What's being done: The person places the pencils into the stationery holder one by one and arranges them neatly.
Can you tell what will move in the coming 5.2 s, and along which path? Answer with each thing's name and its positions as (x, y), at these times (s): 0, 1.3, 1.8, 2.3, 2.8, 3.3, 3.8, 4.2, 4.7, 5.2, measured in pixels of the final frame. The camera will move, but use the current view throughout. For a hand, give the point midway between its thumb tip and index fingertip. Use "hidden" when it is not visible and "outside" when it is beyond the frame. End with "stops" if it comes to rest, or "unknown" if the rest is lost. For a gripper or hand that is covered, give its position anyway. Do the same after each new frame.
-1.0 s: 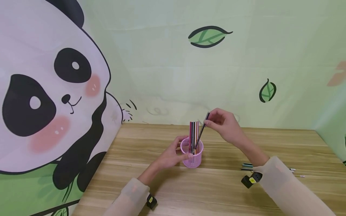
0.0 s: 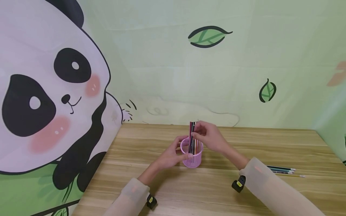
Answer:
black pencil: (270, 167) (270, 167) (265, 165) (261, 164) (262, 163) (249, 145) (230, 138) (215, 124) (200, 132) (196, 139)
right hand: (189, 132) (221, 145) (239, 157) (239, 158) (239, 157) (235, 140) (223, 126) (217, 112) (201, 118) (194, 127)

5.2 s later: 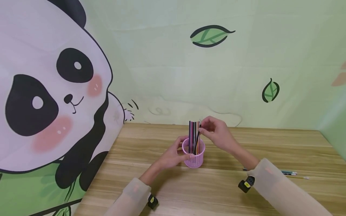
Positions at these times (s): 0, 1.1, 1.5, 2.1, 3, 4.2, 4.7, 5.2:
teal pencil: (287, 172) (287, 172) (287, 172) (287, 172) (263, 167) (250, 144) (221, 129) (205, 134)
right hand: (196, 127) (200, 136) (222, 145) (239, 160) (240, 162) (237, 131) (222, 113) (206, 120)

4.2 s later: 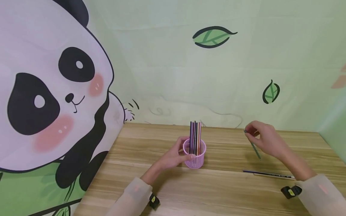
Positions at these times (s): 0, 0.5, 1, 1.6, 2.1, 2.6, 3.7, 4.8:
teal pencil: (252, 145) (223, 129) (206, 135) (199, 140) (196, 140) hidden hidden hidden
navy pencil with white end: (269, 174) (269, 174) (269, 174) (269, 174) (269, 174) (269, 174) (266, 172) (257, 157)
right hand: (237, 131) (224, 114) (207, 121) (197, 129) (198, 134) (218, 144) (239, 166) (236, 151)

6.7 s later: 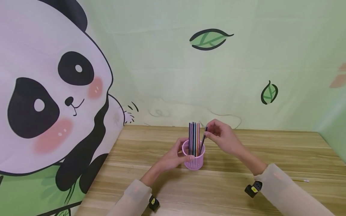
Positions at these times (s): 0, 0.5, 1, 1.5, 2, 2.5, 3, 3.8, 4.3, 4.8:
yellow pencil: (297, 180) (297, 180) (297, 180) (297, 180) (297, 180) (271, 180) (273, 179) (248, 163) (216, 136) (200, 134)
right hand: (201, 130) (197, 133) (200, 137) (220, 146) (245, 162) (249, 170) (248, 170) (236, 140) (214, 118) (201, 117)

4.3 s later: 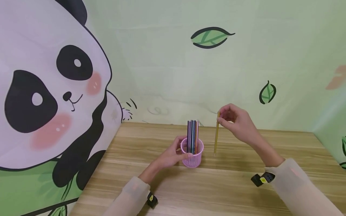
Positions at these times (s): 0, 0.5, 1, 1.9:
yellow pencil: (217, 133) (200, 132) (194, 139) (190, 139)
right hand: (213, 117) (200, 115) (192, 127) (191, 137)

